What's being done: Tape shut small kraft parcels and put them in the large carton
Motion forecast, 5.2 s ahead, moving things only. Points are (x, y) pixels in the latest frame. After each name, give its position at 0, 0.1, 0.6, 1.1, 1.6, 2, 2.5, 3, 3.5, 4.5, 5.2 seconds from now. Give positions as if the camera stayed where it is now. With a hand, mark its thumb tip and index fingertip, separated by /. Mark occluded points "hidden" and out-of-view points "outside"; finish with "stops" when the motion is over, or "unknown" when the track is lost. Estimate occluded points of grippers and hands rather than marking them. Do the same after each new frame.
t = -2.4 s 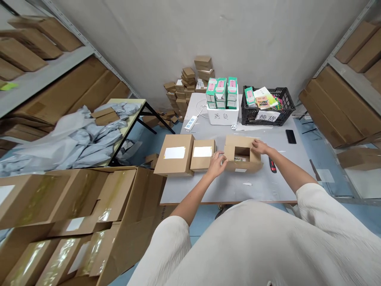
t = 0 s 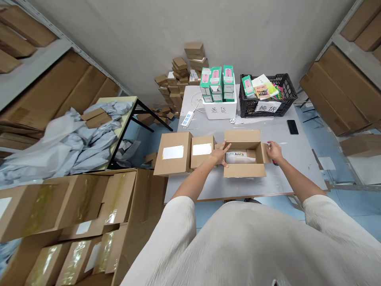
open kraft cardboard box: (244, 154) (243, 154) (244, 150) (238, 144) (237, 145) (240, 147) (245, 150) (248, 156) stops
colorful printed packet with pink back: hidden hidden hidden hidden hidden hidden (244, 145) (245, 139) stops
left hand: (181, 170)/(184, 146) (182, 170)/(184, 146) (184, 170)/(185, 146) (186, 171)/(185, 146) (186, 171)/(184, 146) (186, 171)/(184, 145) (185, 169)/(183, 145) (190, 147)/(188, 145) (183, 140)/(183, 141) (190, 141)/(191, 140) (185, 142)/(182, 137)
right hand: (221, 150)/(220, 144) (221, 149)/(219, 144) (195, 149)/(192, 150) unknown

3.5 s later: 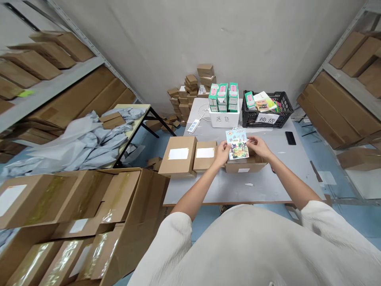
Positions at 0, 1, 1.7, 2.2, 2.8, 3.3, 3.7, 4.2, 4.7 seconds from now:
colorful printed packet with pink back: (238, 145) (240, 143) (240, 145) (235, 144) (237, 147) (243, 151) (246, 142) (254, 129) (251, 118)
left hand: (185, 145)/(185, 145) (191, 145)/(192, 145) (187, 146)/(184, 142) (186, 143)/(186, 144) (180, 143)/(182, 146) (189, 152)/(185, 149) (195, 141)/(192, 140) (207, 133)/(204, 129) (215, 123)/(213, 119)
right hand: (199, 145)/(199, 142) (194, 155)/(190, 151) (199, 149)/(200, 148) (192, 155)/(190, 152) (195, 147)/(200, 146) (199, 149)/(202, 147) (208, 143)/(209, 143) (221, 130)/(221, 130) (220, 118)/(220, 119)

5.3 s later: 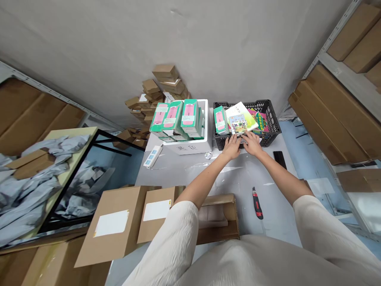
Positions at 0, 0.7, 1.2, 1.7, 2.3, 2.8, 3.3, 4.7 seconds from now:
open kraft cardboard box: (214, 218) (214, 218) (236, 217) (238, 195) (205, 157) (153, 149) (143, 163) (143, 163)
small taped kraft parcel with white label: (158, 213) (158, 213) (158, 213) (158, 213) (158, 213) (158, 213) (158, 213) (180, 206)
left hand: (194, 152)/(196, 140) (166, 178)/(168, 168) (146, 205)/(143, 192) (145, 216)/(139, 195) (100, 225)/(75, 207) (5, 245)/outside (4, 239)/outside (135, 231)/(136, 208)
right hand: (198, 144)/(194, 137) (195, 172)/(192, 166) (199, 197)/(197, 193) (197, 200)/(196, 190) (162, 194)/(162, 177) (51, 215)/(69, 185) (26, 215)/(49, 190) (141, 219)/(139, 205)

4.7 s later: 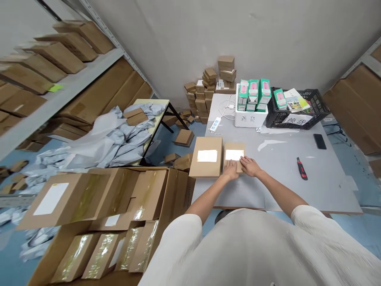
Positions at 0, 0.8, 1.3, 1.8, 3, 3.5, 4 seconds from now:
small taped kraft parcel with white label: (234, 157) (259, 153) (260, 155) (259, 151) (267, 158) (266, 164) (269, 161)
left hand: (192, 175)/(190, 163) (209, 169)/(209, 156) (211, 170)/(211, 162) (209, 167)/(207, 161) (202, 152)/(200, 149) unknown
right hand: (196, 168)/(193, 161) (217, 169)/(214, 161) (219, 158)/(218, 152) (225, 154)/(224, 151) (235, 150)/(231, 149) (233, 158)/(229, 154) (232, 157)/(232, 149)

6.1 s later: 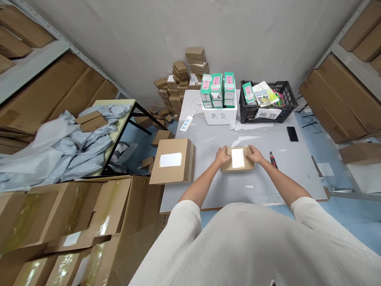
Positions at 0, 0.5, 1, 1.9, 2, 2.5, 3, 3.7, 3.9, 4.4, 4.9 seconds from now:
small taped kraft parcel with white label: (237, 158) (239, 150) (239, 154) (224, 151) (223, 150) (224, 145) (246, 149) (232, 151) (231, 150) (233, 154) (238, 159)
left hand: (184, 158)/(181, 148) (182, 155)/(181, 147) (192, 162)/(194, 155) (189, 159)/(191, 151) (187, 158)/(188, 152) (175, 155)/(177, 149) (189, 157)/(192, 150) (187, 154)/(188, 150) (180, 156)/(182, 150) (173, 163)/(175, 155) (180, 163)/(179, 158)
right hand: (201, 155)/(201, 148) (203, 150)/(207, 142) (207, 158)/(206, 152) (194, 152)/(193, 144) (192, 153)/(190, 146) (188, 154)/(190, 146) (203, 150)/(206, 140) (196, 153)/(193, 150) (197, 155)/(197, 151) (199, 158)/(200, 153) (207, 161)/(205, 156)

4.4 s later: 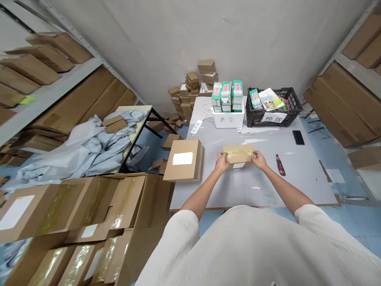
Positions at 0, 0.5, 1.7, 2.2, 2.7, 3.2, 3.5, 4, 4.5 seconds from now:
red and black utility knife: (280, 165) (280, 165) (270, 159) (269, 150) (240, 151) (236, 151) stops
left hand: (181, 163)/(183, 155) (187, 164)/(186, 158) (184, 165)/(182, 160) (186, 164)/(184, 159) (185, 167)/(188, 161) stops
right hand: (205, 159)/(206, 154) (213, 162)/(211, 157) (230, 170)/(231, 166) (222, 152)/(220, 153) (200, 157)/(198, 157) stops

